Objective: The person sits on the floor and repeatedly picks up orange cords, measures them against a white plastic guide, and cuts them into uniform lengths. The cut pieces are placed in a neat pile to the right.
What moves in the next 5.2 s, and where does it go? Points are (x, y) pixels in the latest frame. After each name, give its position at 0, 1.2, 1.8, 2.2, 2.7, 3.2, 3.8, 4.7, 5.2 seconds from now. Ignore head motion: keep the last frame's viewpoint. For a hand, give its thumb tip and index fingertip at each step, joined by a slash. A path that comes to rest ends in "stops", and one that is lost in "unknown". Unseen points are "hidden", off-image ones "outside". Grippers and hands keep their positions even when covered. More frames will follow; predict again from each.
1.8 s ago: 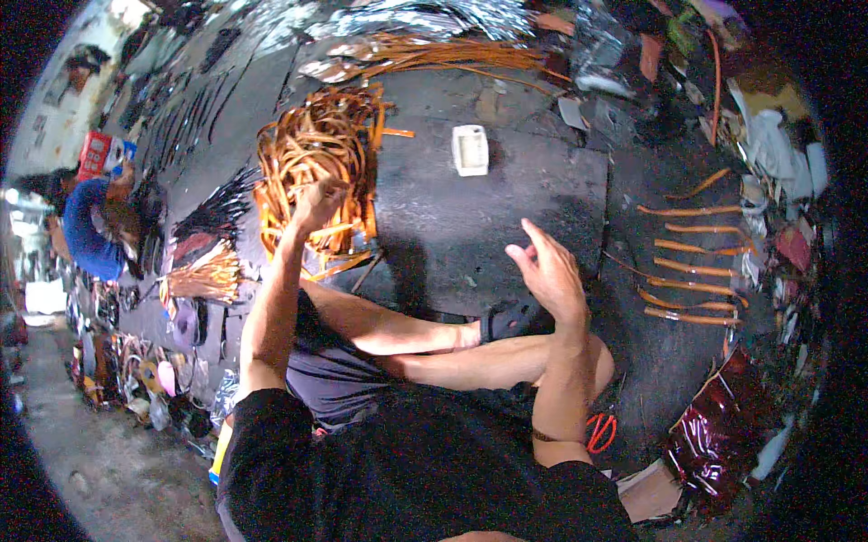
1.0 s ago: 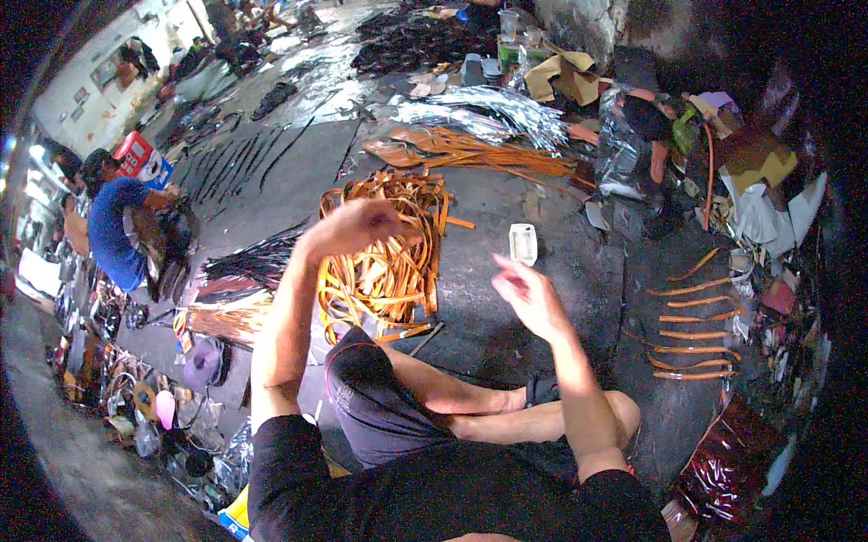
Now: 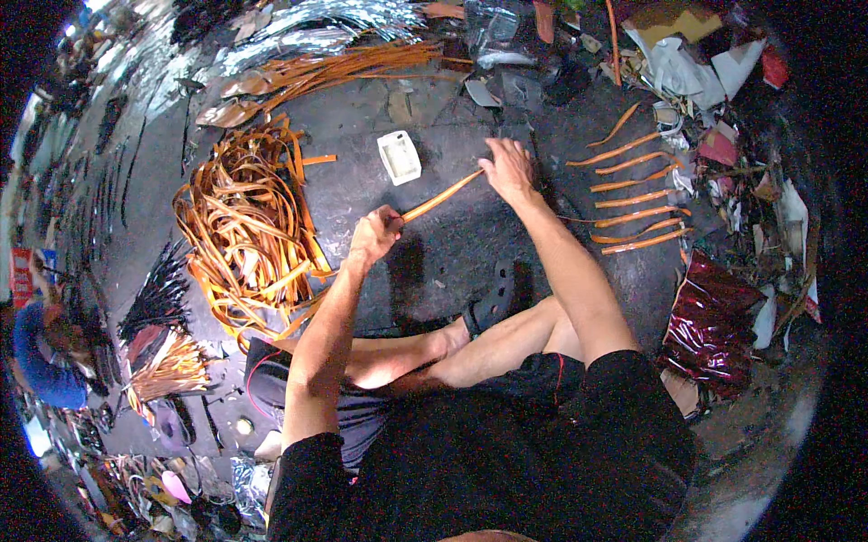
orange flat cord: (411, 215) (416, 205) (410, 205) (418, 195) (411, 209) (402, 211) (427, 199) (648, 56) (595, 108)
left hand: (395, 221)/(393, 221) (387, 222)/(388, 216) (393, 221)/(395, 213) (388, 217)/(386, 213) (332, 247)/(333, 248) (345, 245)/(346, 238) (353, 247)/(355, 239) (631, 60)/(623, 65) (422, 172)/(414, 181)
right hand: (474, 161)/(480, 142) (495, 191)/(492, 166) (414, 180)/(410, 167) (450, 176)/(441, 156) (396, 249)/(380, 219) (355, 284)/(334, 267) (422, 264)/(417, 245) (492, 220)/(499, 196) (479, 227)/(488, 203)

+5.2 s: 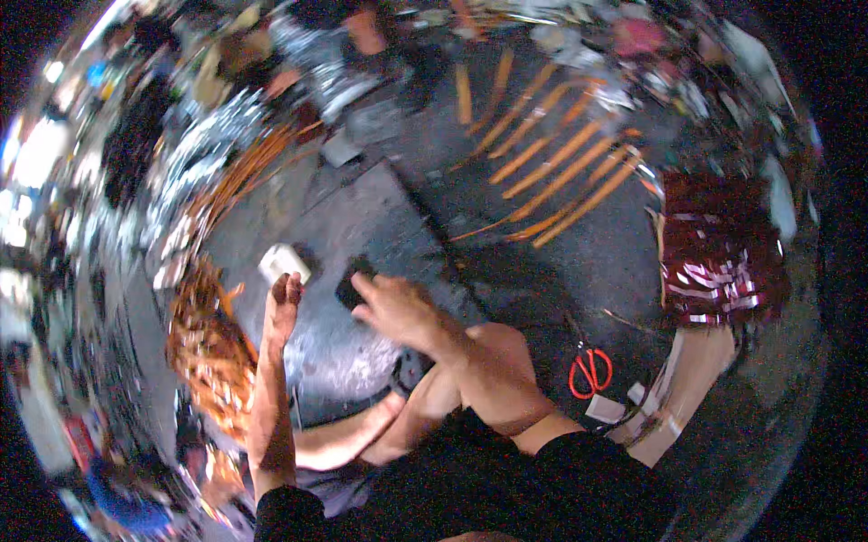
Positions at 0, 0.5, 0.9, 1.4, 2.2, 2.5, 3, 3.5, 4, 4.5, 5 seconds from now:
orange flat cord: hidden hidden hidden (174, 411) (317, 304) (307, 311) (311, 301) (307, 310) (315, 307) (319, 283) (325, 290)
left hand: (300, 275)/(301, 283) (209, 371)/(211, 373) (194, 344)/(192, 354) (193, 402)/(194, 398) (316, 312)/(318, 311) (311, 319)/(312, 309) (303, 325)/(306, 305) (299, 324)/(304, 320) (316, 314)/(317, 306) (320, 303)/(320, 295) (278, 345)/(277, 341)
right hand: (358, 310)/(360, 280) (368, 320)/(362, 286) (366, 313)/(364, 284) (200, 393)/(176, 372) (329, 262)/(325, 231) (295, 297)/(297, 259) (373, 239)/(368, 219) (361, 293)/(350, 265) (309, 282)/(299, 268) (349, 282)/(338, 255) (318, 359)/(293, 346)

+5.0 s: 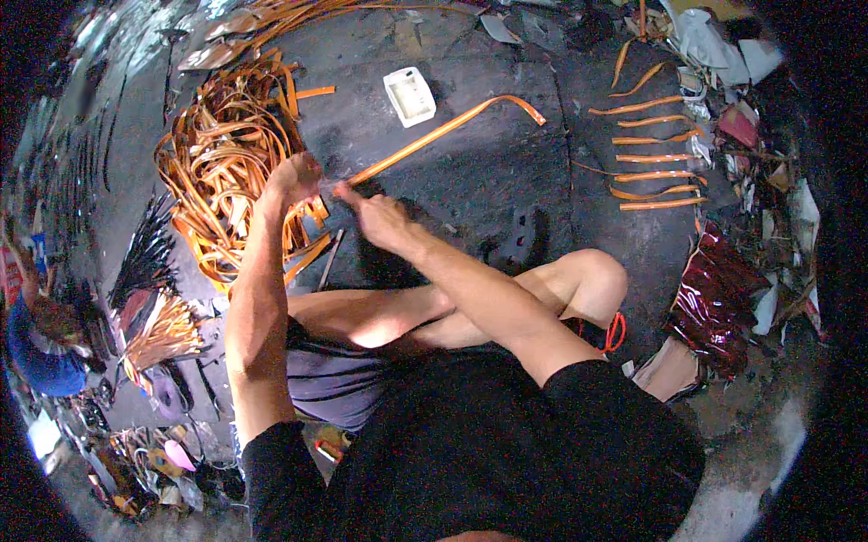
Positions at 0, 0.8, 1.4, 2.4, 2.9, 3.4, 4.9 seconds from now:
orange flat cord: (431, 137) (679, 51) (633, 23) (618, 36) stops
orange flat cord: hidden hidden hidden hidden (151, 157) (139, 157) (429, 148)
left hand: (324, 178)/(321, 173) outside (598, 18)/(590, 12) (230, 145)/(221, 162) (175, 164)/(174, 175) (135, 173)/(142, 173) (403, 160)/(406, 152)
right hand: (367, 211)/(343, 185) (457, 206)/(463, 169) (456, 176)/(463, 145) (480, 193)/(482, 159) (474, 193)/(479, 162) (445, 196)/(438, 159) (410, 119)/(425, 106)

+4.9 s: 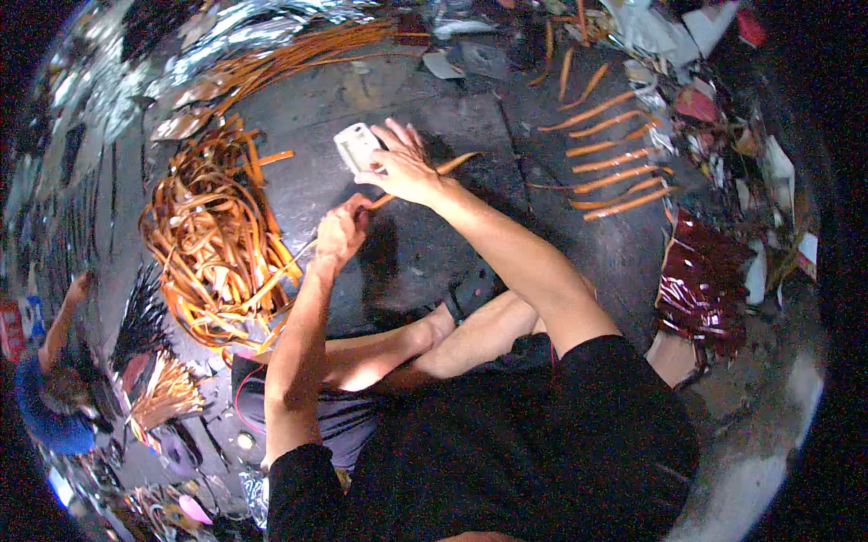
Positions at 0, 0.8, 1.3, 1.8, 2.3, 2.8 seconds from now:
orange flat cord: (384, 199) (401, 192) (387, 193) (386, 208) (388, 202) (405, 190)
left hand: (361, 214)/(363, 206) (350, 214)/(353, 214) (318, 230)/(323, 231) (331, 232)/(333, 226) (344, 233)/(339, 229) (374, 209)/(375, 200)
right hand: (360, 175)/(374, 160) (473, 194)/(472, 160) (352, 245)/(338, 215) (384, 167)/(374, 153) (432, 175)/(437, 154) (419, 204)/(414, 173)

